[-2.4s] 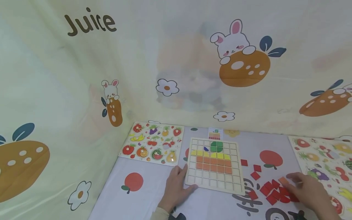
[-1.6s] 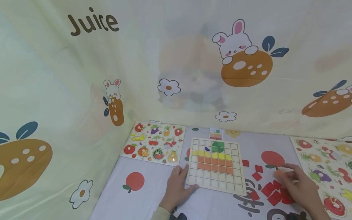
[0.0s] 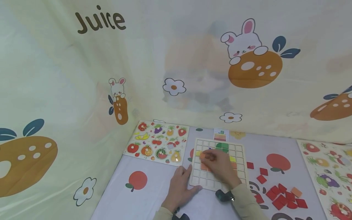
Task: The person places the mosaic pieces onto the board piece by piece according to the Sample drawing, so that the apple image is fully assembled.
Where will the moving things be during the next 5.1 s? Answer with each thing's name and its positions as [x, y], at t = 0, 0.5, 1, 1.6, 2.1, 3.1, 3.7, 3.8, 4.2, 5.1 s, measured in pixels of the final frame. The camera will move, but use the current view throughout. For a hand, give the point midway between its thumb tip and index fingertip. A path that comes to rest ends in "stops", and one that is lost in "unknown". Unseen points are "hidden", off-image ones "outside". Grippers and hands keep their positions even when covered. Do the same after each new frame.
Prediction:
orange square tile: [296, 192] [296, 192] [296, 192] [296, 192] [293, 188] [286, 181] [244, 165] [237, 163] [214, 161] [197, 165]
right hand: [207, 155] [202, 156] [202, 157] [218, 157] [279, 176] [287, 175] [248, 161] [240, 159] [219, 158] [201, 164]

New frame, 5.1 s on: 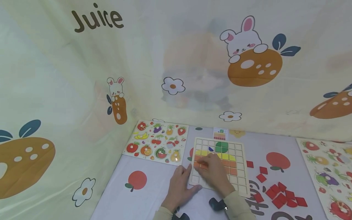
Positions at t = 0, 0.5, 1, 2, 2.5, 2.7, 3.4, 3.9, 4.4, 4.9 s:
red square tile: [250, 164] [250, 164] [250, 164] [252, 162] [238, 162] [229, 163] [205, 166] [198, 172] stops
right hand: [201, 163] [201, 163] [240, 157] [254, 157] [240, 156] [231, 157] [209, 164] [202, 170] [203, 169] [206, 167]

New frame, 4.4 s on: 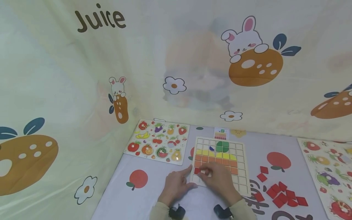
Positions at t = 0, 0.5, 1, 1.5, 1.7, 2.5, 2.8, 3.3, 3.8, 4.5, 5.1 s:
red square tile: [264, 170] [264, 170] [264, 170] [267, 168] [267, 168] [238, 163] [221, 165] [205, 171] stops
right hand: [203, 169] [207, 167] [260, 164] [266, 167] [266, 165] [241, 159] [225, 163] [209, 170] [209, 170] [249, 166] [259, 173]

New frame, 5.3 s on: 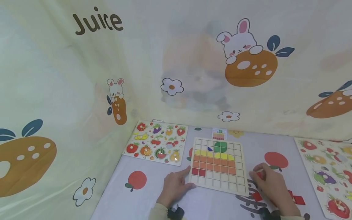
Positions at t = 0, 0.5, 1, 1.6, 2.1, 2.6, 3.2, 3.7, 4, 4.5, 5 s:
red square tile: [260, 175] [243, 165] [222, 167] [210, 172] stops
red square tile: [257, 197] [257, 197] [257, 197] [257, 197] [257, 197] [257, 197] [257, 197] [258, 191] [259, 184] [256, 167] [227, 169]
right hand: [255, 170] [243, 162] [223, 164] [213, 170] [215, 171] [219, 169] [257, 192] [258, 191] [261, 179] [258, 165] [230, 165]

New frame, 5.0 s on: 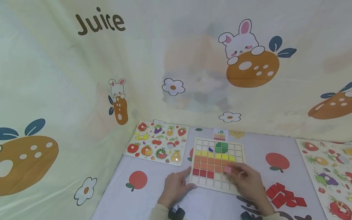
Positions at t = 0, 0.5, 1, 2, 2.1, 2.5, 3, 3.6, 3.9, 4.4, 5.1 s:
red square tile: [228, 169] [218, 175] stops
red square tile: [270, 194] [270, 194] [270, 194] [270, 194] [270, 194] [270, 194] [265, 189] [265, 189] [266, 184] [267, 174] [239, 168]
right hand: [231, 166] [221, 173] [222, 173] [228, 172] [239, 172] [269, 185] [267, 186] [264, 186] [266, 181] [266, 172] [241, 165]

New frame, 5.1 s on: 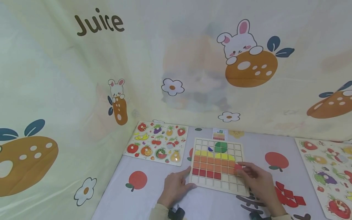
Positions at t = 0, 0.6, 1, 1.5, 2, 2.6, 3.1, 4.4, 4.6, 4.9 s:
red square tile: [238, 167] [225, 176] stops
red square tile: [275, 189] [275, 189] [275, 189] [275, 189] [275, 189] [273, 187] [262, 169] [233, 178] stops
right hand: [240, 164] [228, 174] [229, 174] [252, 175] [272, 185] [270, 182] [264, 166] [237, 176] [237, 176] [251, 177]

